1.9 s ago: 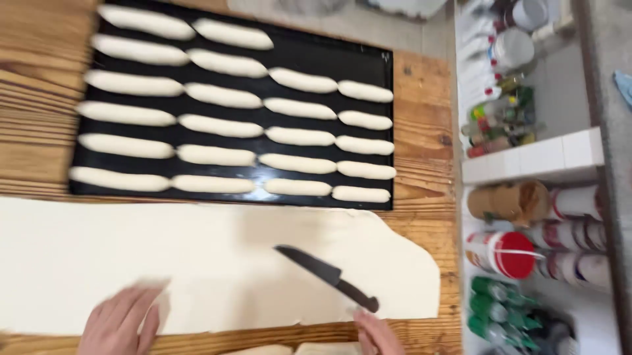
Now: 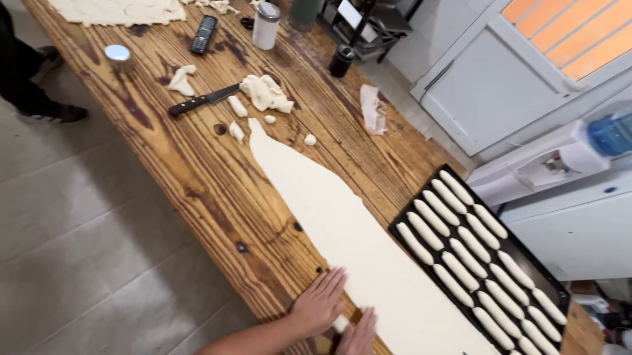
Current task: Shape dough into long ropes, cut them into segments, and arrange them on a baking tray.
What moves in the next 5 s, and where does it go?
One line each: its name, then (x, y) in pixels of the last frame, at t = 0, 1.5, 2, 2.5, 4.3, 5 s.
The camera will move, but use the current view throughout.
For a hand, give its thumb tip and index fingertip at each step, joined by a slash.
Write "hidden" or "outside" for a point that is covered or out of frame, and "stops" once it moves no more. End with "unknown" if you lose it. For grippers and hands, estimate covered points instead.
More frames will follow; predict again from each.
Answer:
shaped dough roll: (341, 323) hidden hidden outside hidden hidden
right hand: (354, 322)/(370, 308) (375, 316)/(394, 303) unknown

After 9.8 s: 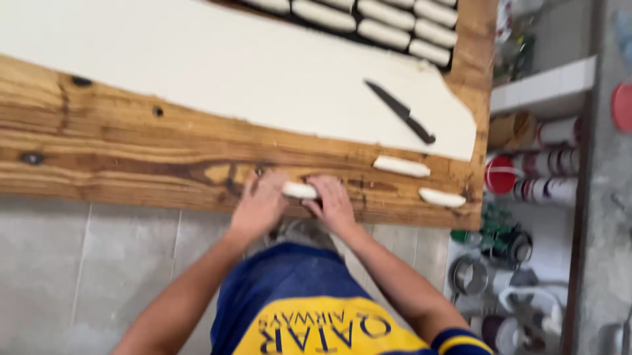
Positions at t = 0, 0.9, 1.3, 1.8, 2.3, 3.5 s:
shaped dough roll: (297, 190) (355, 156) (331, 193) (262, 175) (256, 175) (252, 170)
left hand: (285, 203)/(288, 182) (346, 178)/(343, 157) (335, 207)/(326, 195) (253, 181)/(239, 164) (260, 195)/(230, 172) (247, 174)/(237, 147)
right hand: (303, 202)/(307, 181) (364, 151)/(356, 145) (337, 178)/(319, 171) (283, 179)/(274, 159) (278, 186)/(283, 157) (268, 172)/(263, 146)

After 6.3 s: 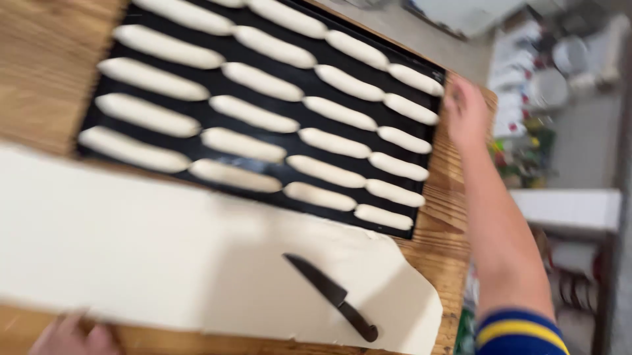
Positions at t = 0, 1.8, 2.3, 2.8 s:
left hand: (105, 313)/(100, 306) outside (556, 350)/(539, 330) (511, 240)/(494, 236)
right hand: (447, 102)/(449, 84) outside unknown

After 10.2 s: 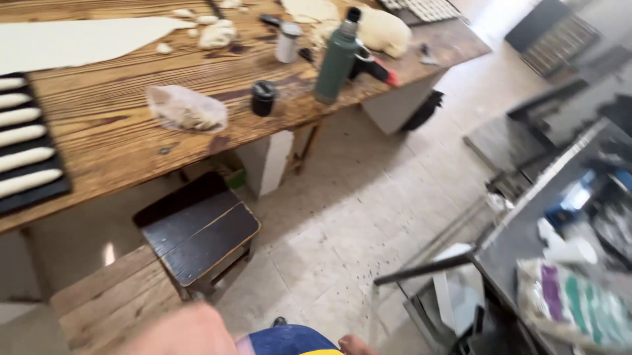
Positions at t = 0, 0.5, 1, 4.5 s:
right hand: (338, 342)/(338, 350) (326, 317)/(323, 319) (343, 343)/(341, 349) (497, 134)/(496, 138)

